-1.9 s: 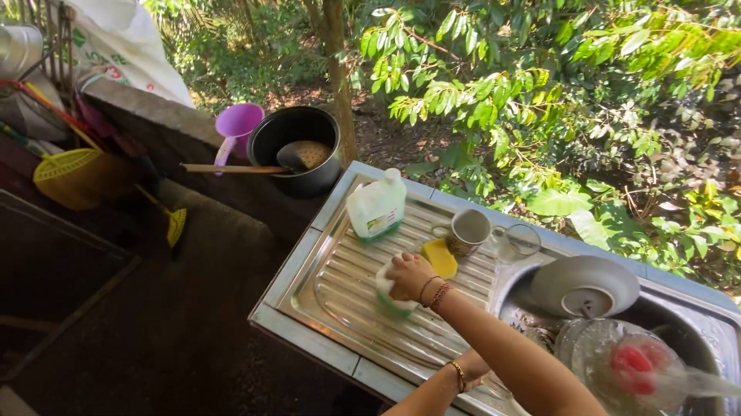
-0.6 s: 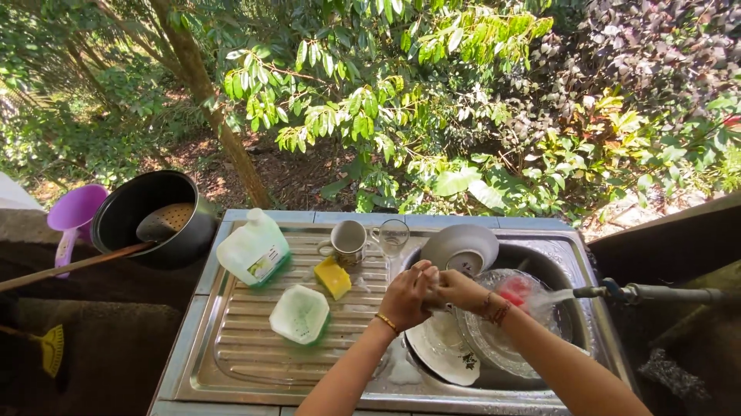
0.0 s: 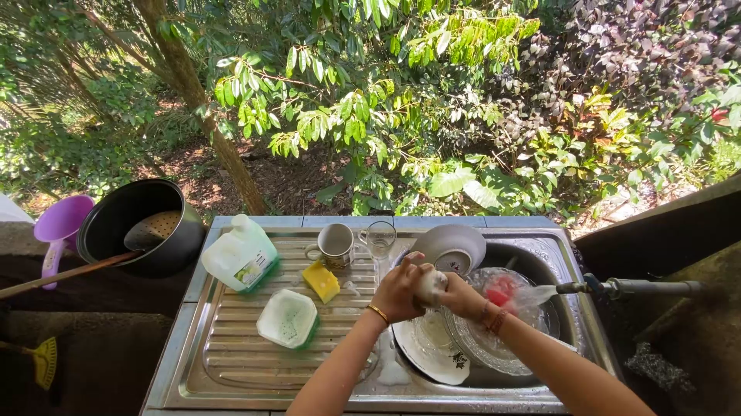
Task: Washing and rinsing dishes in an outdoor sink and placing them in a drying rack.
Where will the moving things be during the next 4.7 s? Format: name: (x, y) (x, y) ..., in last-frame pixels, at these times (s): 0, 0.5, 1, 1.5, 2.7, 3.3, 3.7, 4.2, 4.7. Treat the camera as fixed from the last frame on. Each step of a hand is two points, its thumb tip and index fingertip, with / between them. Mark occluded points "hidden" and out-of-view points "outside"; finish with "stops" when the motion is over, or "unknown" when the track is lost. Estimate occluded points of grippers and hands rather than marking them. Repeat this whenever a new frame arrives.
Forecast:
clear drinking glass: (427, 287) (429, 285) (426, 290) (424, 290) (423, 292) (426, 296) (413, 304) (435, 308) (424, 288)
soapy brown and yellow sponge: hidden hidden hidden (436, 289) hidden hidden (441, 287) (449, 261) (435, 277)
left hand: (418, 306)/(430, 266) (423, 302)/(437, 265) (425, 315)/(438, 273) (428, 316)/(436, 269) (423, 311)/(436, 270) (431, 324)/(438, 278) (419, 294)/(422, 275) (413, 276)/(446, 264) (406, 266)/(437, 267)
right hand: (429, 298)/(430, 297) (427, 290)/(429, 294) (433, 301)/(435, 301) (454, 298)/(443, 307) (425, 296)/(418, 291) (430, 307)/(432, 309) (434, 298)/(433, 271) (441, 252)/(438, 260) (451, 266)/(444, 267)

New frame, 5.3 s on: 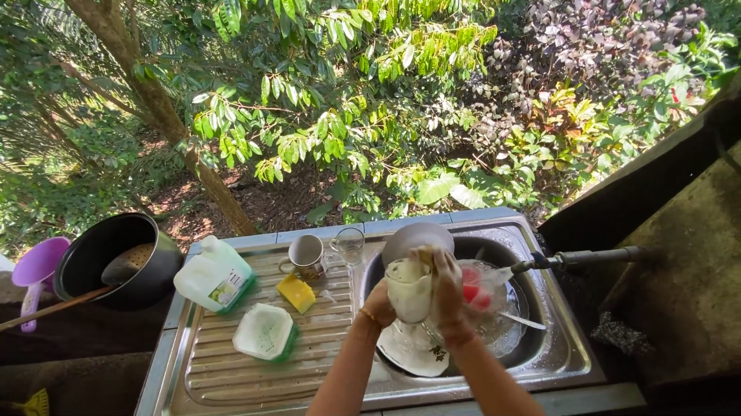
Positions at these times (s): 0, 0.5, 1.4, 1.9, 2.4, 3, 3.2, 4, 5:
clear drinking glass: (409, 291) (396, 266) (379, 308) (354, 316) (344, 353) (374, 338) (418, 330) (489, 288) (505, 292)
soapy brown and yellow sponge: (425, 257) (427, 293) (392, 316) (359, 318) (260, 317) (265, 325) stops
left hand: (393, 280)/(396, 268) (372, 267)/(376, 253) (362, 272)/(369, 283) (317, 298)/(332, 307) (324, 342)/(329, 339) (354, 325)/(368, 325) (397, 316)/(411, 316) (481, 290)/(488, 269) (499, 258)/(519, 258)
right hand: (432, 251)/(425, 261) (433, 281)/(424, 274) (389, 322)/(381, 323) (347, 325)/(338, 321) (264, 321)/(249, 316) (497, 270)/(505, 258) (502, 254)/(501, 262) (501, 275)/(523, 263) (525, 278)/(534, 277)

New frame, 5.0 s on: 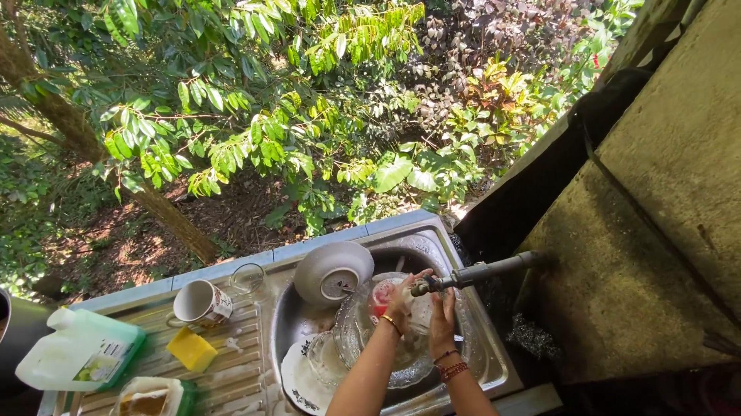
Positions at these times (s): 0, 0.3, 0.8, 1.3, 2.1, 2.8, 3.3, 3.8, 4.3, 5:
clear drinking glass: (421, 310) (428, 312) (407, 309) (374, 306) (411, 308) (408, 300) (404, 292) (399, 304) stops
left hand: (413, 273)/(433, 269) (425, 272)/(440, 270) (406, 308)/(409, 284) (347, 284)/(382, 279) (401, 269)/(420, 289) (390, 304)/(396, 291) (313, 355)/(329, 344) (277, 378)/(296, 363) (273, 393)/(291, 377) (269, 404)/(287, 387)
right hand: (437, 293)/(451, 286) (452, 287)/(460, 283) (424, 296)/(423, 295) (397, 282)/(394, 295) (429, 303)/(436, 286) (404, 313)/(413, 277) (404, 298)/(401, 289) (409, 306)/(396, 291) (387, 311)/(412, 285) (379, 317)/(412, 286)

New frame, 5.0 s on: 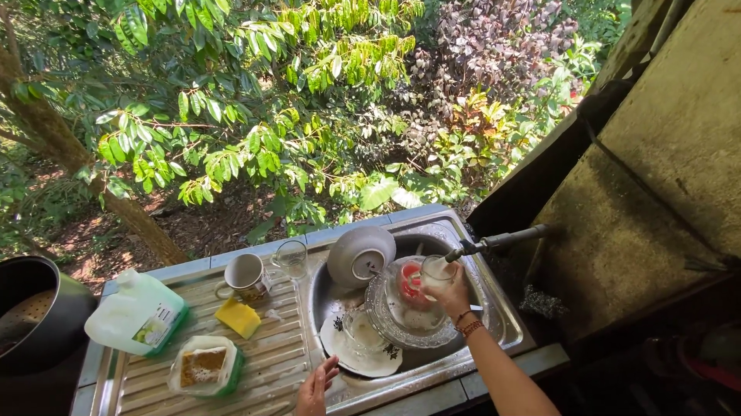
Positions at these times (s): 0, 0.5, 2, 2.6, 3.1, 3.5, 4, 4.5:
right hand: (420, 287)/(447, 263) (421, 278)/(443, 260) (433, 269)/(453, 243) (430, 280)/(459, 255) (425, 284)/(447, 260) stops

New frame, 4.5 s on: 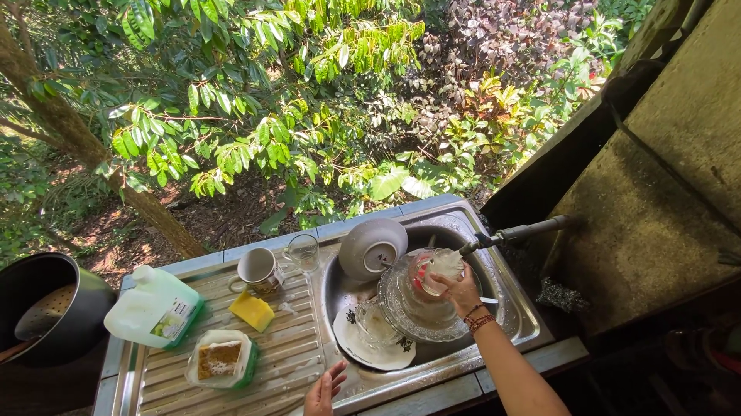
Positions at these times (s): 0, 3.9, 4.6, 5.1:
left hand: (327, 372)/(341, 359) (432, 282)/(435, 272) (333, 338)/(339, 327) (340, 350)/(343, 341)
right hand: (433, 278)/(458, 258) outside (446, 262)/(444, 252) (363, 258)/(362, 248)

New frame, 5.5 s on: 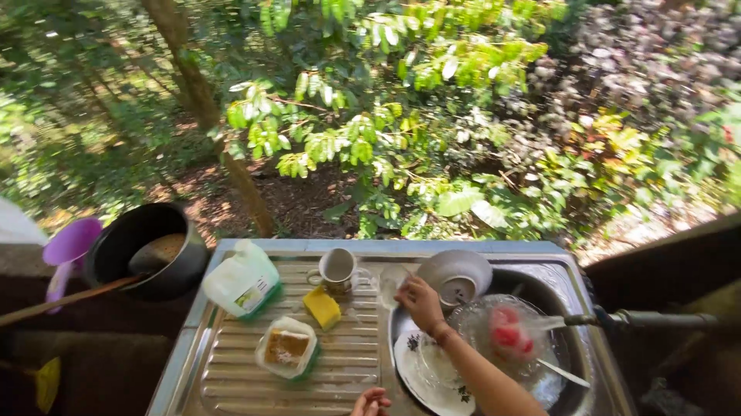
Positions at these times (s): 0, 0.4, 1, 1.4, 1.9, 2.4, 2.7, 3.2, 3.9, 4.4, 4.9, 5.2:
clear glass mug with handle: (393, 285) (527, 331) (542, 340) (472, 336) (431, 341) (388, 346) (361, 349) (405, 331) (405, 332) (402, 328) (410, 319) (409, 330)
soapy brown and yellow sponge: (286, 347) (286, 347) (286, 347) (286, 347) (286, 347) (269, 341) (363, 305) (418, 326) (417, 331) (429, 296) (418, 326) (440, 313)
left hand: (379, 394)/(386, 380) (422, 382)/(430, 375) (548, 361)/(534, 308) (472, 316)/(480, 330) (414, 346)/(431, 351) (387, 350)/(382, 344) (379, 342)/(365, 326) (421, 359)/(411, 311) (422, 353)/(410, 308) (424, 336)/(396, 303) (414, 305)/(421, 303) (382, 308)/(420, 300)
right hand: (393, 294)/(397, 294) (526, 342)/(531, 343) (537, 340)/(539, 345) (522, 330)/(520, 330) (302, 327)/(295, 315) (280, 345)/(275, 334) (377, 315)/(363, 289) (423, 332)/(422, 334) (423, 343)/(428, 346) (438, 301)/(426, 270) (423, 306)/(425, 298) (448, 286)/(427, 289)

